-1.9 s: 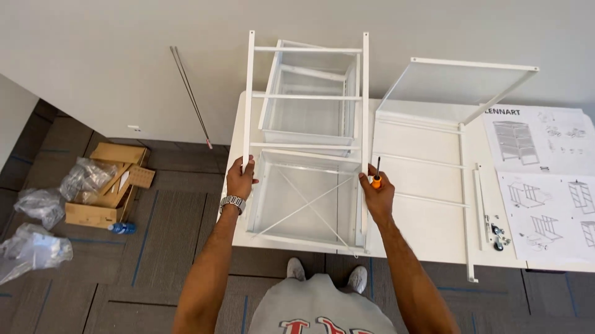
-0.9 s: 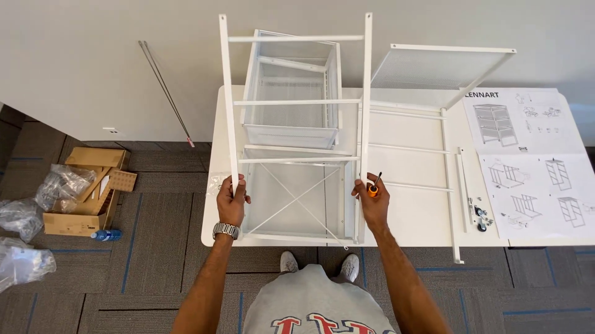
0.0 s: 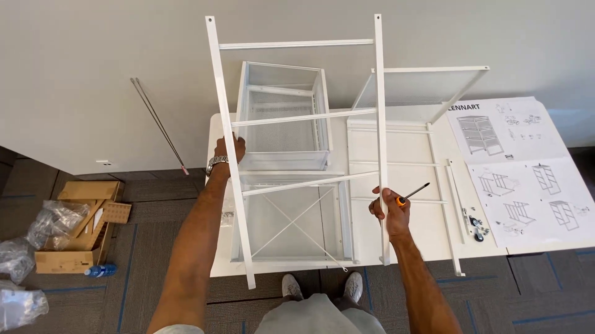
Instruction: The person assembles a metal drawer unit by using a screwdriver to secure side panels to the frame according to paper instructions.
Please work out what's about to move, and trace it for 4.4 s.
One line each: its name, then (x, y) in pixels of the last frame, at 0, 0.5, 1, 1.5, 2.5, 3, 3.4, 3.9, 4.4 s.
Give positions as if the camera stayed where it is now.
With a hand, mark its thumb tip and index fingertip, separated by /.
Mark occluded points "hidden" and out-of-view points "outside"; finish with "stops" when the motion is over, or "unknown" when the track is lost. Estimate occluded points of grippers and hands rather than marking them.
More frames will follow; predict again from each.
white ladder-like side frame: (308, 148) (309, 148) (312, 147) (308, 147) (287, 159) stops
orange-handled screwdriver: (404, 199) (405, 200) (407, 200) (403, 200) (364, 196) (356, 194) (356, 189) (358, 190) (387, 214)
left hand: (241, 139)/(237, 142) (243, 143)/(242, 151) (247, 143)/(241, 149) (251, 145)/(239, 147) (229, 158)/(228, 151) (234, 156)/(232, 150) (235, 158)/(233, 153) (237, 161)/(231, 155) (232, 170)/(207, 158)
right hand: (387, 189)/(374, 191) (388, 189)/(375, 192) (390, 189)/(377, 192) (386, 190)/(373, 192) (350, 185)/(341, 189) (342, 189)/(343, 190) (345, 185)/(348, 184) (349, 186)/(350, 182) (376, 206)/(368, 207)

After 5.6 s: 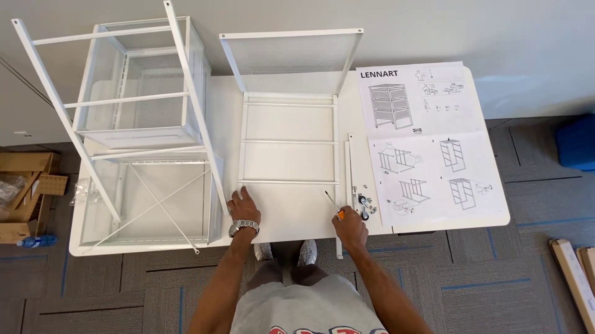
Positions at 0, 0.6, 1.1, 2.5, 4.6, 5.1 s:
orange-handled screwdriver: (338, 211) (345, 212) (352, 210) (313, 198) hidden hidden
white side frame with attached mesh top panel: (290, 118) (290, 119) (286, 116) (252, 100) (244, 75) (247, 74)
left hand: (251, 209)/(242, 187) (253, 207)/(238, 188) (241, 180)/(248, 187) (196, 154)/(212, 159) (216, 123)/(230, 130) (227, 124)/(239, 132)
right hand: (335, 218)/(340, 212) (340, 219)/(347, 213) (342, 214)/(349, 208) (302, 205)/(308, 199) unknown

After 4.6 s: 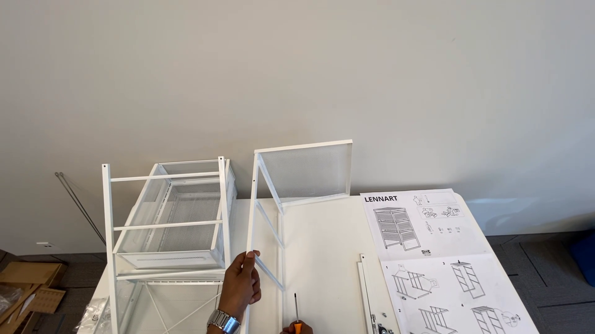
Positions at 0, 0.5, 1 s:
left hand: (251, 251)/(262, 257) (261, 252)/(270, 259) (266, 253)/(276, 258)

